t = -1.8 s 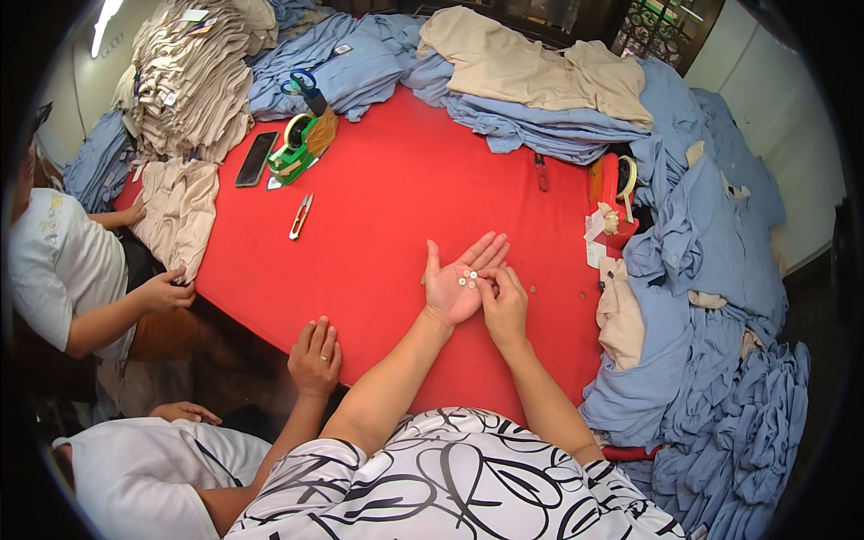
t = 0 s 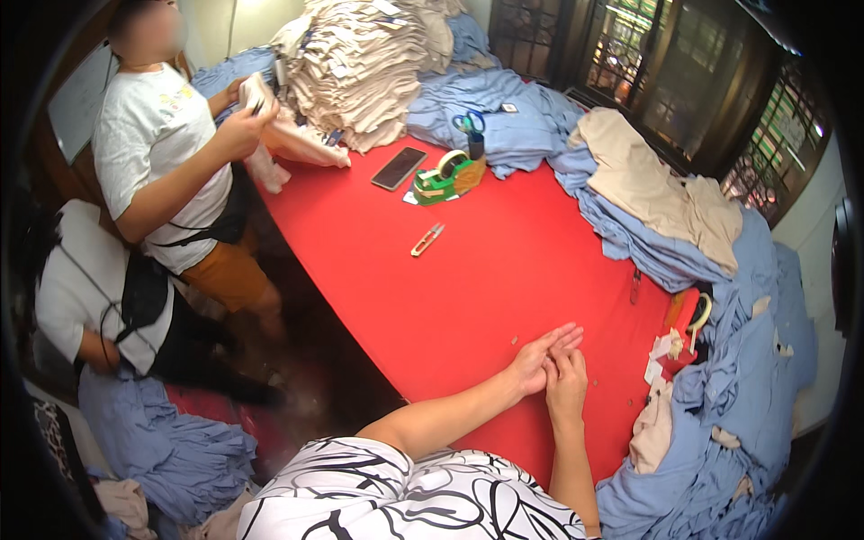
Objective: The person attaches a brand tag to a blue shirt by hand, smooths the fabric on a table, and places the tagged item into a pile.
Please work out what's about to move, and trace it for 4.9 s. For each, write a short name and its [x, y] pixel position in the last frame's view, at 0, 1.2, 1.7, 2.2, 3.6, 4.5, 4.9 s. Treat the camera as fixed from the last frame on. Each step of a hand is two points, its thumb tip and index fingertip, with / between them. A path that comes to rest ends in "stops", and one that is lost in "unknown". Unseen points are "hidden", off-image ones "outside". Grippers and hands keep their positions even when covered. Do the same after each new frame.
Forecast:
left hand: [557, 328]/[574, 325] [550, 336]/[549, 335] [542, 364]/[543, 361] [554, 366]/[556, 362] unknown
right hand: [547, 360]/[552, 345] [617, 324]/[618, 325] [639, 311]/[638, 312] [649, 315]/[646, 326] [557, 400]/[555, 393] [553, 399]/[559, 384] [553, 405]/[559, 395]

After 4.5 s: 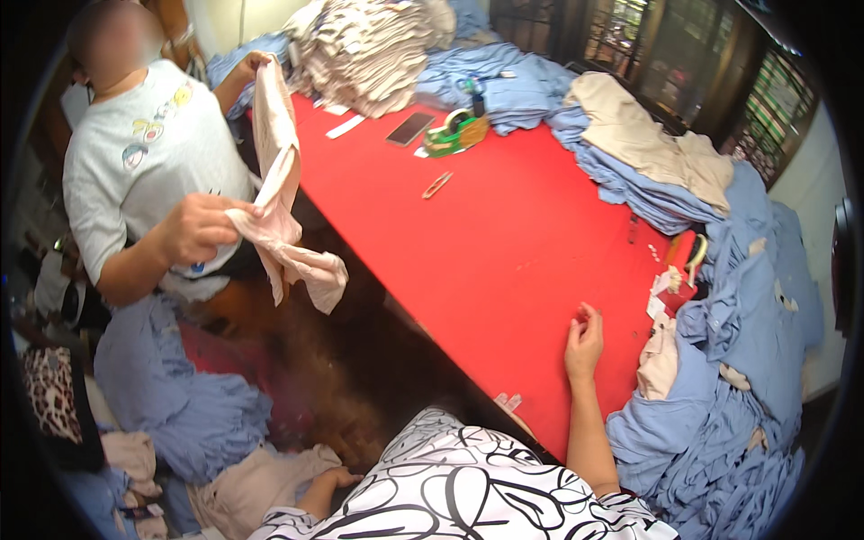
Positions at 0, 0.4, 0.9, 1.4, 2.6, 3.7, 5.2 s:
left hand: [365, 462]/[347, 456] [476, 325]/[480, 314] [536, 321]/[538, 297] [531, 322]/[532, 299] [531, 314]/[537, 293] [538, 225]/[542, 205] [510, 294]/[524, 272]
right hand: [577, 321]/[583, 305] [577, 325]/[582, 316] [580, 366]/[581, 358] [582, 361]/[585, 353] [573, 362]/[578, 352] [667, 278]/[681, 265] [571, 538]/[549, 498]

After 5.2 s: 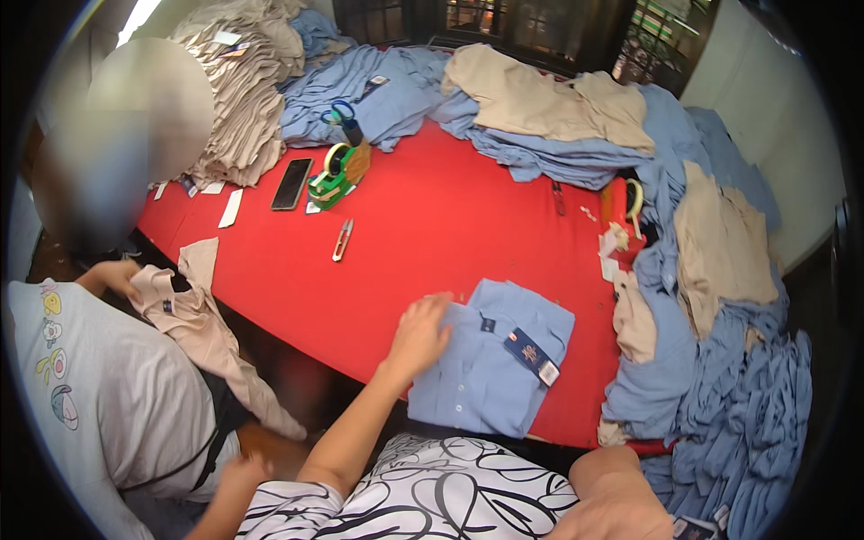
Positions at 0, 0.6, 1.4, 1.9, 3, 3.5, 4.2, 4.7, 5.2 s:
blue buttoned shirt with brand tag: [491, 362] [404, 399] [483, 410] [455, 381] [470, 343] [471, 344] [473, 349] [473, 346] [458, 332]
left hand: [446, 331]/[448, 304] [293, 464]/[281, 466] [387, 531]/[360, 510] [286, 336]/[280, 327] [478, 282]/[480, 268] [481, 278]/[480, 261] [485, 324]/[489, 296] [482, 312]/[490, 285] [415, 254]/[407, 231]
right hand: outside [453, 392]/[434, 387] [621, 312]/[609, 305] [679, 313]/[668, 302] [505, 285]/[507, 275] [500, 274]/[504, 271] [500, 274]/[505, 270] [503, 290]/[502, 277] [481, 258]/[479, 239]

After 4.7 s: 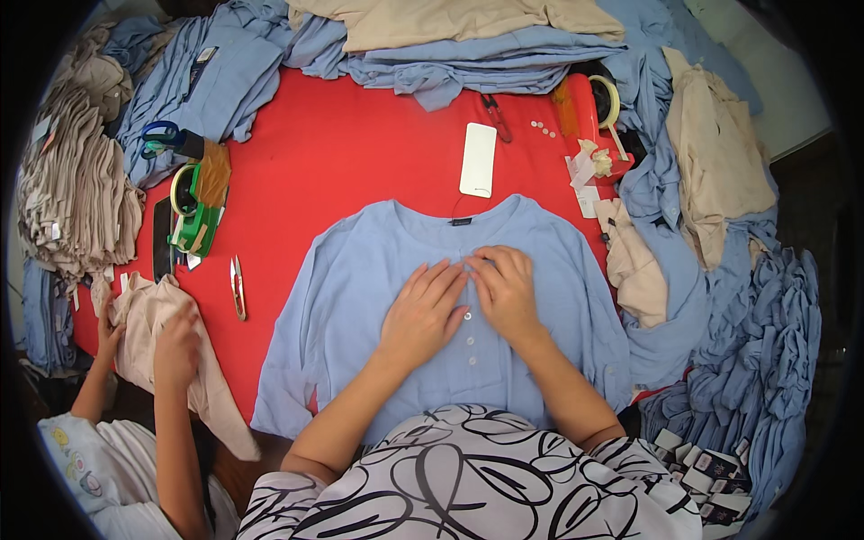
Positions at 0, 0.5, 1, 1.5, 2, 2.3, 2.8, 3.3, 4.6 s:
blue buttoned shirt with brand tag: [456, 324] [434, 319] [433, 319] [431, 320] [427, 318] [422, 328] [466, 359] [480, 336] [476, 333]
left hand: [460, 309]/[462, 272] [347, 256]/[325, 230] [260, 336]/[251, 334] [252, 326]/[242, 321] [249, 356]/[236, 359] [260, 362]/[243, 348] [318, 382]/[312, 361] [349, 362]/[346, 335] [324, 307]/[298, 280]
right hand: [480, 272]/[476, 256] [440, 239]/[430, 213] [346, 266]/[350, 214] [335, 285]/[331, 234] [341, 348]/[316, 312] [361, 382]/[343, 339] [497, 349]/[499, 308] [419, 360]/[414, 322] [524, 346]/[532, 335]

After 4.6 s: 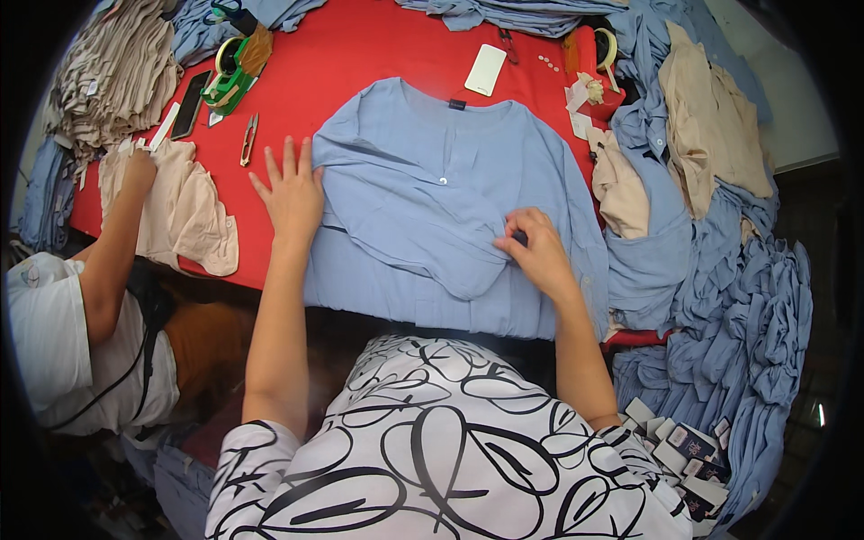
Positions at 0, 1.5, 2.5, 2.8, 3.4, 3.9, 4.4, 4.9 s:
blue buttoned shirt with brand tag: [456, 216] [431, 211] [445, 211] [449, 214] [399, 201] [410, 203] [409, 208] [420, 208]
left hand: [320, 170]/[304, 140] [377, 194]/[383, 196] [536, 234]/[532, 167] [531, 231]/[526, 150] [369, 204]/[382, 201] [342, 228]/[330, 209] [413, 223]/[402, 189] [474, 175]/[478, 173]
right hand: [501, 234]/[511, 228] [445, 179]/[442, 179] [622, 185]/[620, 187] [638, 196]/[637, 204] [440, 191]/[459, 157] [453, 175]/[456, 156] [465, 200]/[461, 193] [519, 194]/[515, 191]

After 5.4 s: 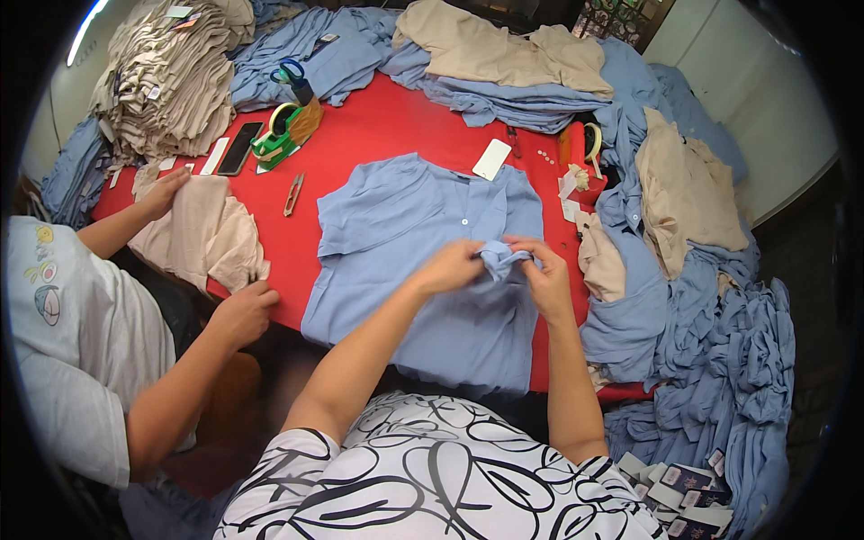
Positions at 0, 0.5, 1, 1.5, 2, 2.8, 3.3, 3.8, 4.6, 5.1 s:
blue buttoned shirt with brand tag: [432, 273] [435, 273] [439, 276] [461, 281] [439, 274] [445, 220] [437, 226] [437, 231] [436, 257] [439, 256]
left hand: [481, 260]/[488, 255] [471, 223]/[482, 231] [478, 222]/[483, 206] [572, 185]/[569, 173] [337, 265]/[318, 255] [392, 280]/[390, 259] [303, 307]/[302, 302] [282, 301]/[282, 299] [442, 317]/[440, 283] [437, 319]/[432, 287]
right hand: [525, 262]/[515, 252] [516, 263]/[509, 258] [535, 249]/[529, 242] [632, 220]/[619, 208] [545, 312]/[560, 311] [509, 302]/[511, 286] [558, 315]/[554, 314] [560, 330]/[556, 320] [454, 302]/[452, 281] [596, 170]/[595, 165]

